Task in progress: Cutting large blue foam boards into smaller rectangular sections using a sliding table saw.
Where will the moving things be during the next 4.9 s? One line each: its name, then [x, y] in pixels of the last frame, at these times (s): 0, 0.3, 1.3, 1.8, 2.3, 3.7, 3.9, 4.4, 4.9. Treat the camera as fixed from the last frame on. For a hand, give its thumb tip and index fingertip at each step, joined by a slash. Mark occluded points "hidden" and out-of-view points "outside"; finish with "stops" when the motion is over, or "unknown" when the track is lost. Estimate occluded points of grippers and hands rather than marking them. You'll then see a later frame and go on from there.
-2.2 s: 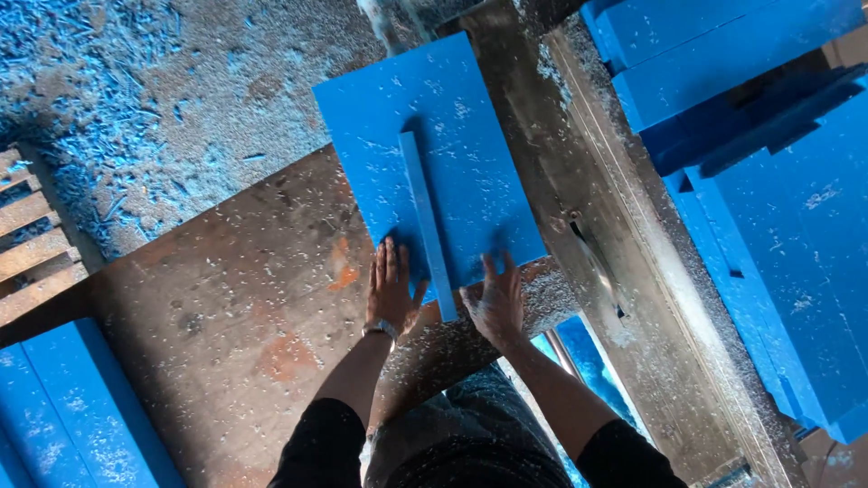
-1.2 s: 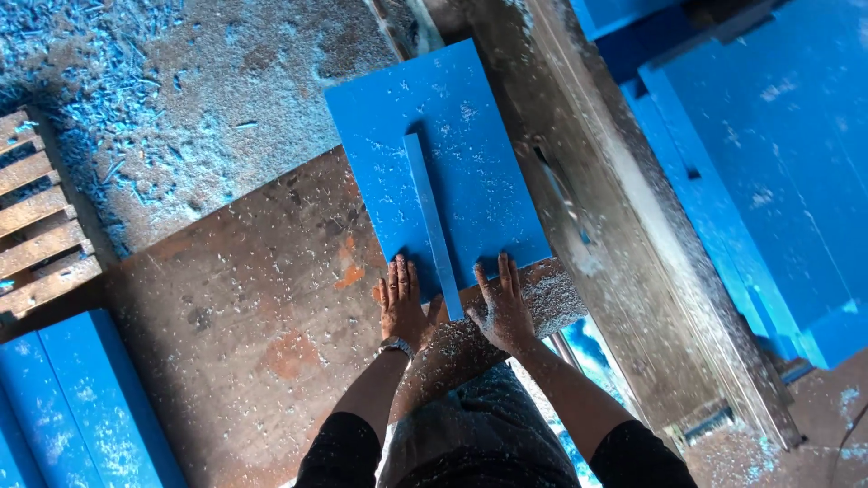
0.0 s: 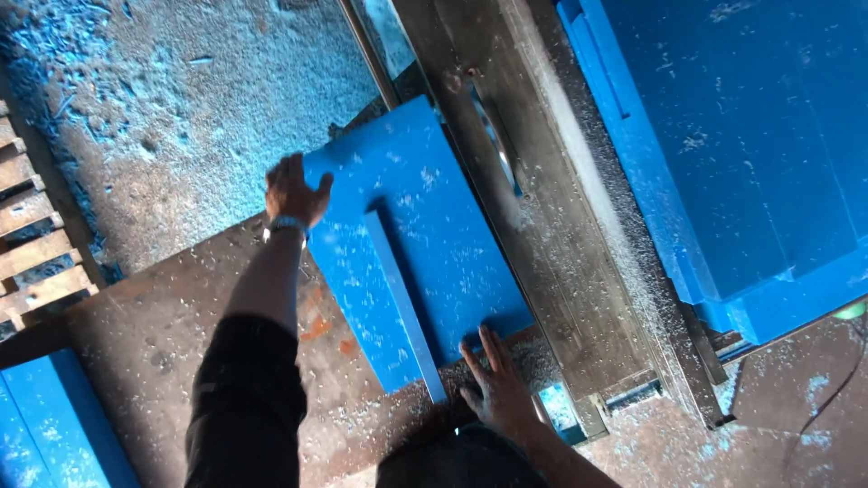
large blue foam board: [414, 244] [418, 253] [435, 248] [483, 224] [516, 201] stops
thin blue push stick: [404, 305] [404, 305] [404, 305] [404, 305] [404, 305] outside outside outside outside
rusty sliding saw table: [203, 366] [211, 354] [244, 343] [266, 319] stops
left hand: [328, 174]/[297, 152] [336, 195]/[301, 168] [376, 275]/[359, 262] [425, 244]/[401, 223] [469, 231]/[438, 213] [510, 320]/[496, 273] [504, 301]/[497, 268] [521, 320]/[501, 272] [521, 322]/[500, 272]
right hand: [462, 389]/[461, 342] [469, 389]/[473, 348] [555, 352]/[557, 355] [564, 307]/[558, 321] [609, 278]/[604, 296] [628, 411]/[625, 409] [675, 423]/[677, 427] [715, 443]/[730, 451] [712, 436]/[729, 450]

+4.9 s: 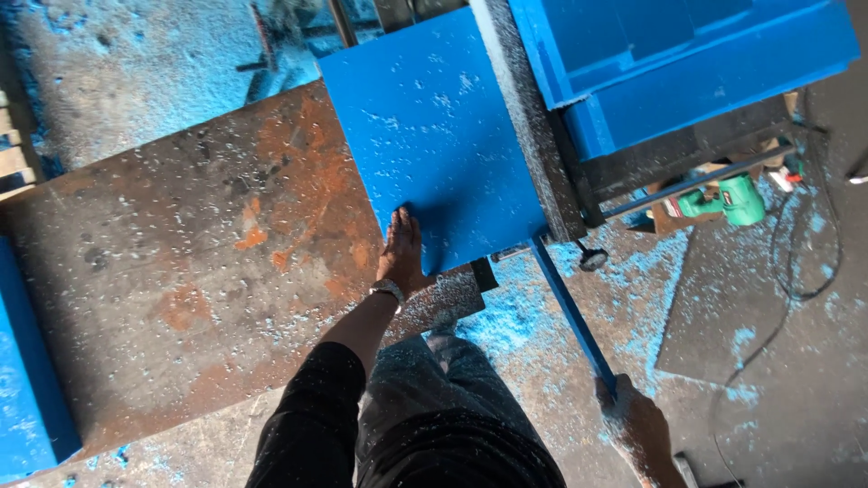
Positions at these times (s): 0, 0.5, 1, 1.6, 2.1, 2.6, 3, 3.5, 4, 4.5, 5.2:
large blue foam board: [431, 141] [437, 144] [439, 144] [437, 143] [437, 142] [433, 140] [435, 139] [436, 139] [433, 137] [432, 140] [391, 139]
thin blue push stick: [576, 323] [574, 315] [575, 319] [576, 320] [573, 324] [573, 323] [572, 326] [573, 327] [575, 317] [572, 317] [540, 260]
left hand: [434, 273]/[412, 216] [436, 272]/[414, 215] [435, 269]/[413, 215] [435, 272]/[414, 215] [435, 270]/[414, 217] [436, 275]/[413, 217] [436, 276]/[413, 216] [434, 276]/[413, 217] [437, 273]/[412, 217] [435, 272]/[412, 215] [387, 273]/[370, 217]
right hand: [599, 386]/[615, 401] [599, 381]/[613, 392] [598, 381]/[611, 393] [596, 381]/[609, 393] [595, 379]/[608, 394] [594, 382]/[607, 396] [593, 384]/[609, 396] [592, 382]/[605, 396] [588, 384]/[601, 398] [586, 382]/[602, 394] [551, 325]/[570, 341]

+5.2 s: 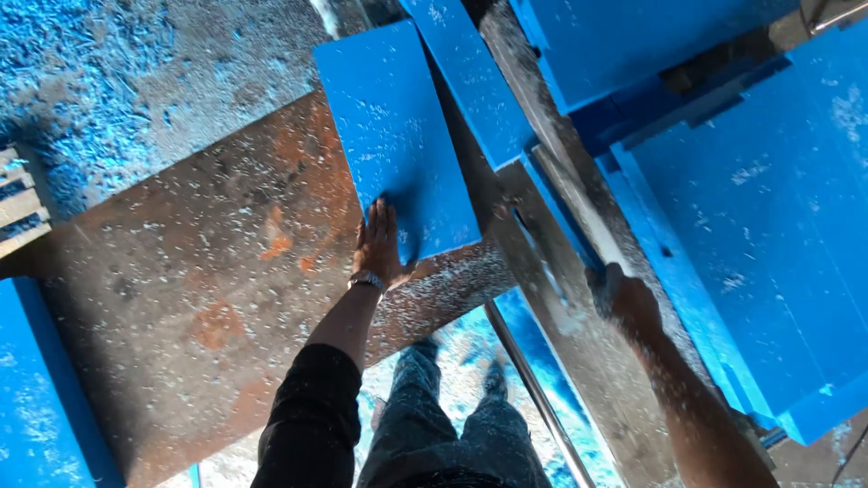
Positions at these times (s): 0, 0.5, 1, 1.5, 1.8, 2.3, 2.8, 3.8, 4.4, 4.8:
large blue foam board: [396, 141] [384, 167] [384, 168] [387, 174] [393, 156] [393, 156] [393, 156] [385, 166] [389, 183] [396, 220]
thin blue push stick: [563, 217] [399, 217] [355, 220] stops
narrow blue foam strip: [471, 70] [440, 36] [429, 13] outside [226, 36] outside outside outside hidden hidden
left hand: [412, 264]/[391, 209] [384, 277]/[358, 237] [351, 243]/[327, 224] [342, 242]/[326, 231] [336, 241]/[299, 213] outside outside [321, 174]/[313, 163] [348, 100]/[319, 75] [344, 155]/[312, 130]
right hand: [586, 278]/[606, 294] [420, 286]/[435, 280] [429, 62]/[447, 13] [393, 25]/outside [273, 69]/[284, 17] [105, 367]/[129, 333] [265, 343]/[285, 330] [409, 302]/[410, 294] [416, 288]/[415, 299] [446, 314]/[437, 329]

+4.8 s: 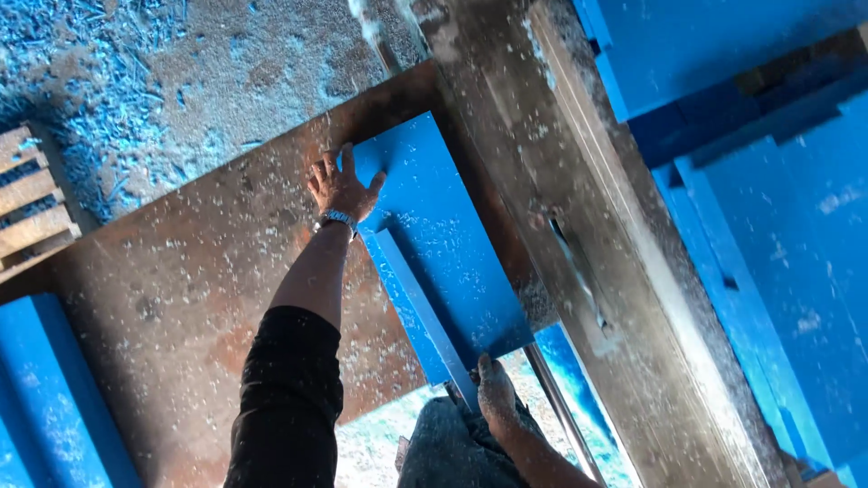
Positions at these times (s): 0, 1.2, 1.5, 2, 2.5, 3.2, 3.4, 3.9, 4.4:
large blue foam board: [434, 247] [467, 288] [458, 289] [456, 280] [457, 280] [530, 223] [534, 214] [544, 188] [536, 182]
thin blue push stick: [427, 320] [498, 345] [481, 321] [475, 293] [522, 295] [612, 238] [614, 238] [566, 255] [654, 300]
left hand: [380, 174]/[345, 143] [400, 225]/[363, 199] [399, 224]/[362, 202] [395, 233]/[354, 217] [438, 305]/[416, 299] [515, 247]/[474, 240] [513, 237]/[476, 225] [513, 213]/[483, 183] [524, 227]/[496, 191]
right hand: [487, 355]/[475, 367] [541, 410]/[553, 403] [539, 390]/[548, 357] [538, 350]/[547, 332] [557, 359]/[570, 348] [627, 305]/[647, 296] [629, 316]/[646, 297] [614, 330]/[619, 291] [676, 390]/[673, 374]

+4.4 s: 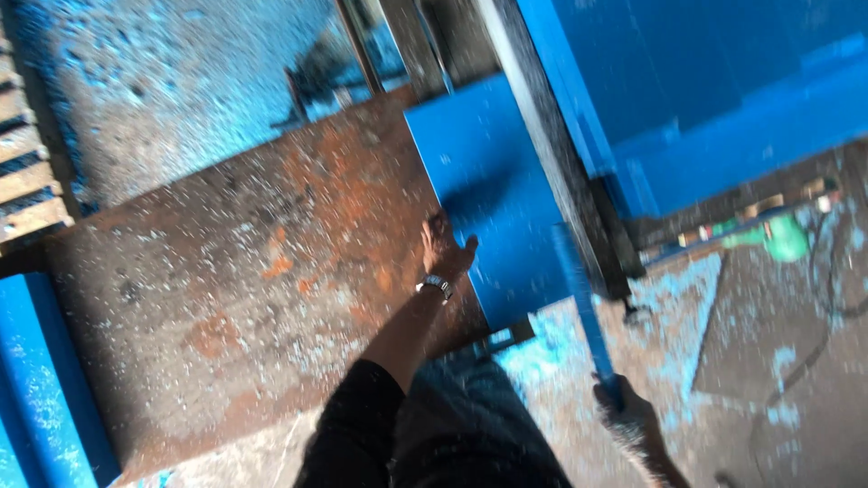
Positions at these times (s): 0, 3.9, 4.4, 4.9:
large blue foam board: [491, 201] [491, 187] [490, 181] [488, 177]
thin blue push stick: [587, 314] hidden hidden [614, 347]
left hand: [474, 241]/[452, 206] [494, 317]/[475, 254] [493, 312]/[474, 254] [495, 300]/[473, 251]

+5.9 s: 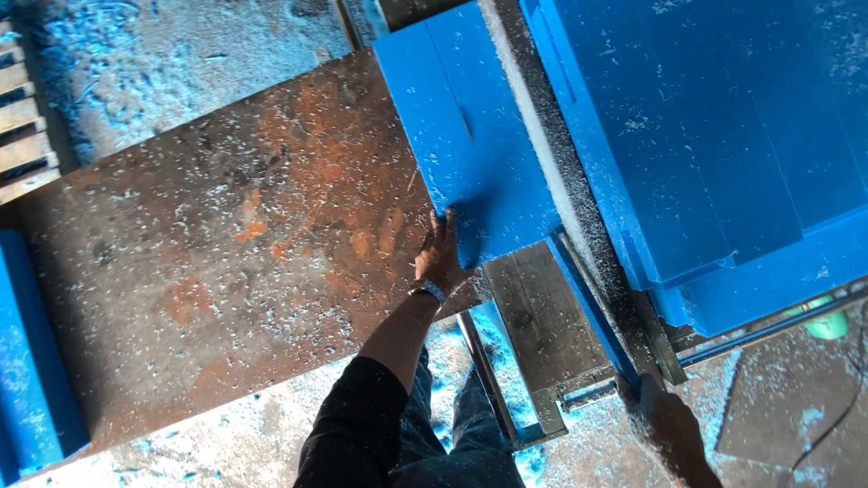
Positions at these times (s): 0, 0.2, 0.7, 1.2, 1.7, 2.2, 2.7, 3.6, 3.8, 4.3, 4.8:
large blue foam board: [468, 133] [466, 135] [464, 132] [467, 133] [463, 126] [409, 98] [378, 87] [385, 99] stops
thin blue push stick: [594, 312] [594, 315] [592, 311] [591, 312] [586, 298] [565, 257] [432, 193] [305, 192] stops
narrow blue foam strip: hidden hidden hidden hidden hidden [475, 79] [437, 17] [437, 16] outside [146, 141] outside
rusty sliding saw table: [193, 252] [194, 253] [191, 254] [195, 256] [194, 254] [199, 255] [202, 275] stops
left hand: [475, 273]/[450, 211] [476, 272]/[448, 210] [474, 271]/[448, 209] [476, 264]/[448, 208] [474, 258]/[446, 203] [430, 222]/[405, 168] [362, 208]/[344, 161] [299, 283]/[298, 286] [298, 281]/[296, 282] [196, 274]/[186, 252] outside
right hand: [622, 385]/[641, 403] [623, 389]/[640, 403] [624, 391]/[639, 396] [621, 381]/[638, 394] [615, 381]/[629, 379] [595, 339]/[605, 323] [457, 282]/[468, 278] [411, 21]/outside [392, 2]/outside [182, 129]/[206, 127] [25, 351]/[52, 323]

